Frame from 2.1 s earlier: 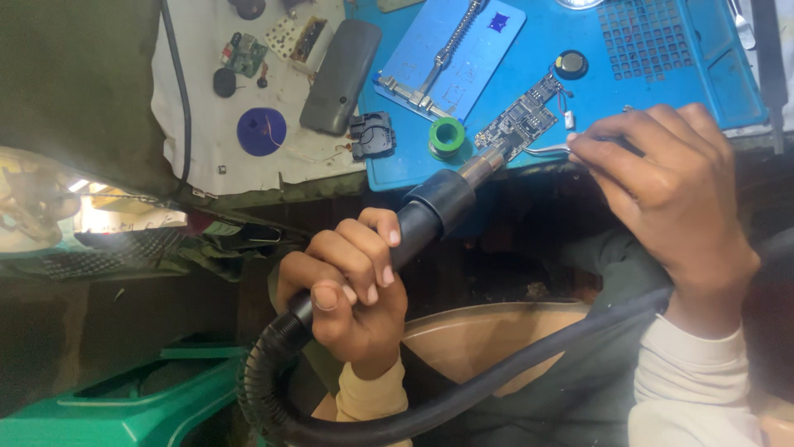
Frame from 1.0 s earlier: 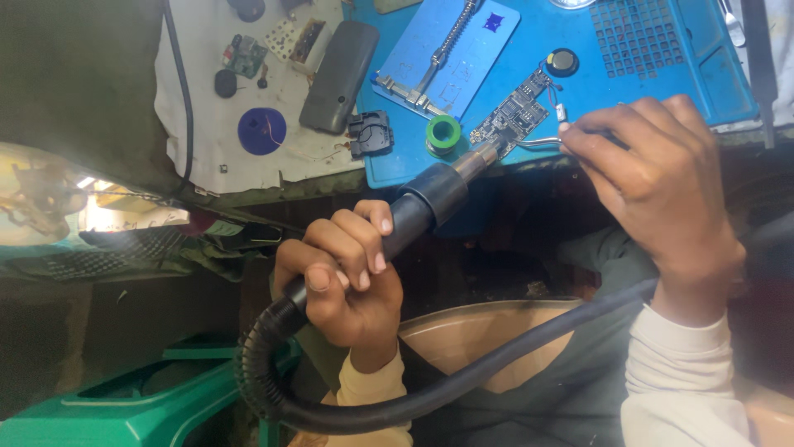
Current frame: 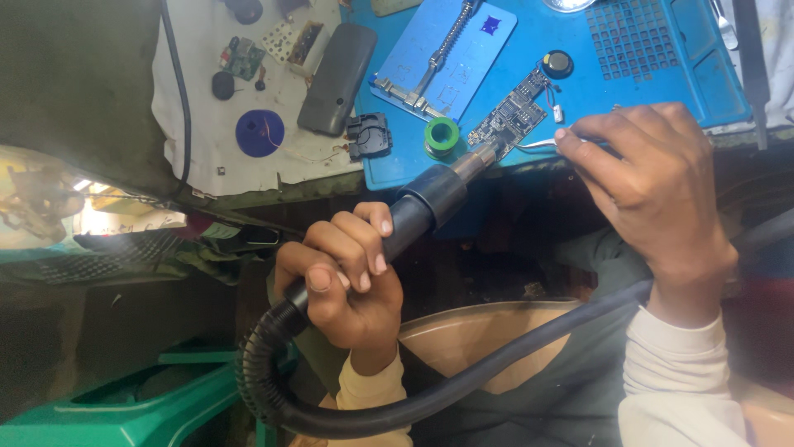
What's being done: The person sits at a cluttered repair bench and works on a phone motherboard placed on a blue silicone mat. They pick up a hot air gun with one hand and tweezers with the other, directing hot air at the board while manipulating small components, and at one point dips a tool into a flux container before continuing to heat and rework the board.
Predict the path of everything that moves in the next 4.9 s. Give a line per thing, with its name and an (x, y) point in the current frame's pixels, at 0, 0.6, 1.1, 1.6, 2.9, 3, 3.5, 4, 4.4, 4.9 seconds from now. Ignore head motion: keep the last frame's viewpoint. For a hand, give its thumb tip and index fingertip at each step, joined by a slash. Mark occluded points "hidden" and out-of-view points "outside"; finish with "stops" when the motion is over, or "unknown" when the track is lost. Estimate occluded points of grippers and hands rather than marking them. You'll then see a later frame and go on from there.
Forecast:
black hot air gun with hose: (407, 217) (404, 209) (402, 238) (371, 275) (410, 239) (419, 241) (456, 219) (464, 211) stops
curved metal tweezers: (562, 142) (627, 132) (662, 125) (772, 127) (593, 151) (601, 151) stops
phone motherboard with attached speaker: (514, 115) (514, 115) (514, 115) (514, 115) (551, 110) stops
left hand: (323, 273)/(332, 281) (330, 291)/(339, 289) (329, 336)/(337, 329) outside/(317, 416) (371, 367)/(370, 339) (368, 371)/(368, 342) (392, 285)/(395, 278) (396, 277)/(401, 267) (404, 273)/(405, 267) (407, 267)/(408, 265)
right hand: (576, 157)/(562, 140) (634, 151)/(640, 131) (676, 158)/(686, 131) (782, 189)/outside (594, 170)/(597, 148) (606, 168)/(612, 144) (608, 168)/(611, 145) (613, 163)/(614, 143) (614, 166)/(616, 146) (614, 169)/(611, 153)

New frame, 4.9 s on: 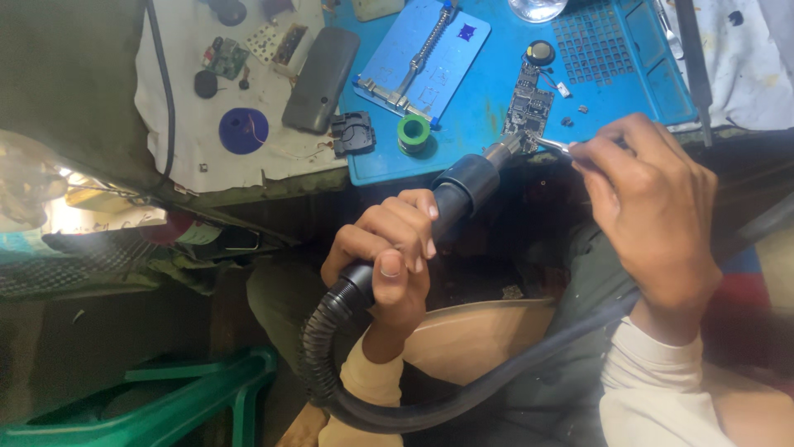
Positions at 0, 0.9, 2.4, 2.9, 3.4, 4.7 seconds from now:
curved metal tweezers: (574, 150) (578, 148) (565, 154) (566, 152) (561, 150) (592, 136)
phone motherboard with attached speaker: (528, 108) (528, 108) (528, 108) (528, 108) (523, 99) (519, 95)
left hand: (393, 259)/(392, 259) (402, 256)/(398, 257) (397, 254)/(393, 258) (393, 250)/(390, 254) (394, 239)/(390, 247) (390, 237)/(387, 244)
right hand: (582, 168)/(579, 153) (581, 161)/(584, 143) (578, 167)/(564, 153) (574, 165)/(566, 150) (566, 166)/(559, 146) (597, 149)/(602, 140)

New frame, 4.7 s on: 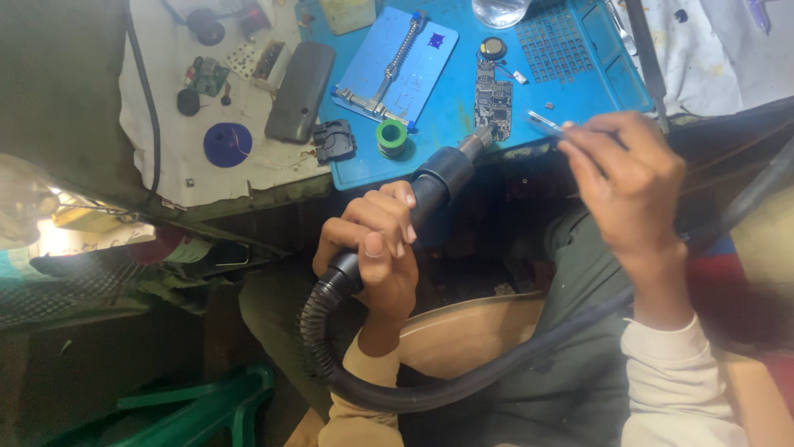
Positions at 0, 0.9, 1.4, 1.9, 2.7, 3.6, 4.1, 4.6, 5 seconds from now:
black hot air gun with hose: (426, 194) (450, 195) (446, 195) (432, 195) (432, 201) (424, 194) (423, 192) (418, 188) (419, 187)
curved metal tweezers: (563, 132) (553, 59) (555, 60) (598, 86) (533, 117) stops
left hand: (377, 238)/(375, 245) (433, 250)/(419, 255) (429, 248)/(417, 253) (414, 257)/(404, 258) (402, 271)/(396, 263) (385, 245)/(383, 249) (386, 239)/(383, 247) (378, 231)/(375, 240) (380, 232)/(378, 241)
right hand: (569, 143)/(573, 134) (556, 65)/(559, 59) (570, 56)/(566, 56) (603, 86)/(605, 83) (544, 127)/(543, 121) (543, 134)/(535, 129) (545, 136)/(529, 125) (542, 127)/(538, 124) (539, 132)/(531, 125)

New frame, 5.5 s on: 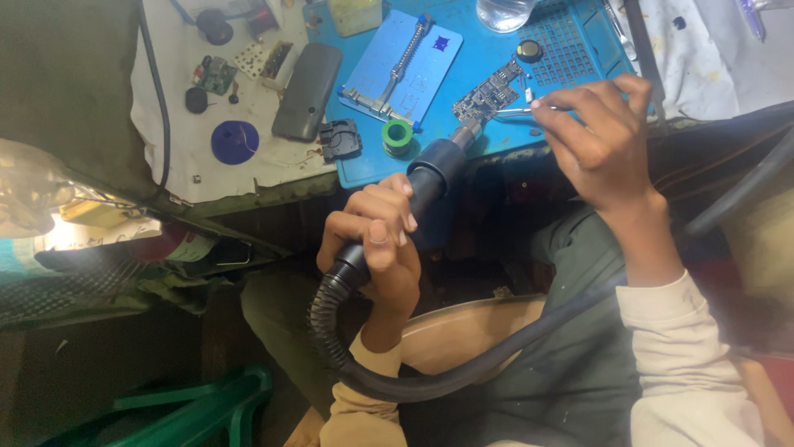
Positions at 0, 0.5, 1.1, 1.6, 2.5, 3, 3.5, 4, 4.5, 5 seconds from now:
black hot air gun with hose: (423, 185) (422, 185) (423, 187) (428, 185) (420, 202) (423, 175) (442, 194) (441, 199) (438, 197) (434, 196)
curved metal tweezers: (536, 112) (534, 112) (577, 73) (554, 58) (562, 93) (566, 121) (546, 102) (526, 115) stops
phone motherboard with attached speaker: (490, 96) (490, 96) (490, 96) (491, 96) (492, 117) (498, 111) (492, 108) stops
left hand: (381, 226)/(379, 236) (375, 224)/(373, 234) (386, 232)/(382, 241) (396, 225)/(391, 233) (408, 276)/(395, 274) (407, 241)/(395, 243) (426, 261)/(415, 261) (428, 273)/(412, 274) (420, 274)/(407, 274) (414, 269)/(404, 271)
right hand: (547, 124)/(539, 119) (539, 120)/(540, 120) (580, 89)/(581, 71) (576, 55)/(551, 49) (574, 103)/(571, 95) (575, 124)/(574, 121) (558, 117)/(553, 108) (541, 125)/(536, 118) stops

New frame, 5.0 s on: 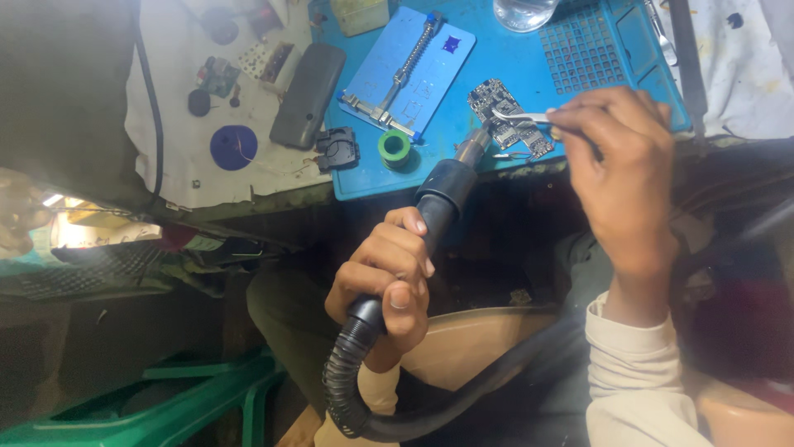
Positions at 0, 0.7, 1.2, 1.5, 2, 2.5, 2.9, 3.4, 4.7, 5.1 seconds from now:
curved metal tweezers: (545, 118) (546, 117) (543, 120) (541, 112) (535, 119) (540, 106) (567, 97) (560, 114) (555, 121) (550, 123)
phone motherboard with attached speaker: (506, 117) (506, 117) (506, 117) (506, 117) (506, 117) (504, 90) (511, 120) stops
left hand: (406, 289)/(398, 289) (415, 286)/(404, 287) (413, 280)/(403, 283) (405, 269)/(395, 276) (407, 274)/(400, 280) (400, 270)/(394, 277) (408, 270)/(400, 275) (397, 281)/(391, 279) (402, 286)/(393, 283) (405, 277)/(396, 278)
right hand: (561, 131)/(555, 127) (567, 132)/(554, 124) (562, 133)/(547, 128) (557, 132)/(542, 120) (542, 130)/(530, 123) (541, 117)/(529, 114) (576, 121)/(565, 105) (574, 127)/(558, 113) (558, 137)/(563, 123) (559, 136)/(556, 120)

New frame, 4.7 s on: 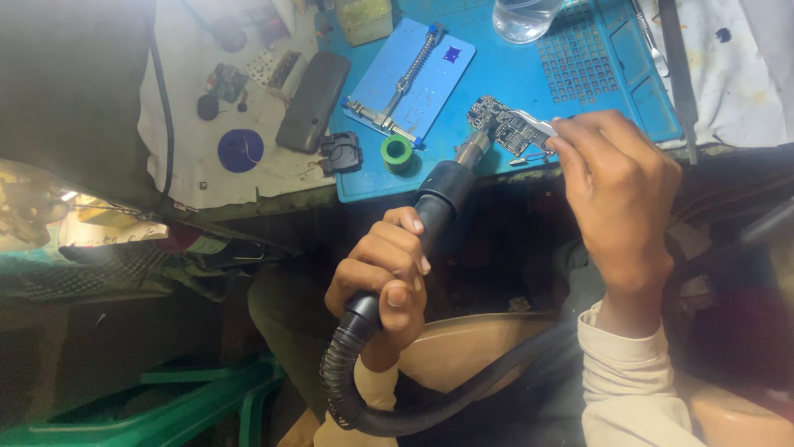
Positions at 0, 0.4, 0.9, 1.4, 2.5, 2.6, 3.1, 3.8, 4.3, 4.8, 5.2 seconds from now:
black hot air gun with hose: (433, 211) (437, 210) (436, 210) (432, 207) (433, 207) (434, 207) (431, 207) (429, 207) (414, 211) (417, 206) (419, 137)
curved metal tweezers: (552, 129) (547, 131) (547, 130) (549, 125) (547, 122) (546, 122) (542, 120) (542, 119) (542, 119) (540, 120) (533, 122)
left hand: (403, 287)/(394, 285) (406, 278)/(397, 280) (404, 277)/(395, 281) (400, 275)/(393, 278) (398, 273)/(392, 277) (397, 273)/(392, 277) (395, 264)/(387, 270) (395, 266)/(388, 273) (377, 287)/(371, 288) (375, 275)/(369, 276) (367, 173)/(364, 199)
right hand: (555, 145)/(559, 132) (556, 144)/(553, 128) (559, 142)/(555, 128) (562, 130)/(556, 123) (566, 130)/(552, 117) (566, 130)/(551, 117) (564, 130)/(548, 117) (560, 123)/(554, 120) (560, 125)/(550, 116) (557, 127)/(551, 122) (546, 132)/(543, 124)

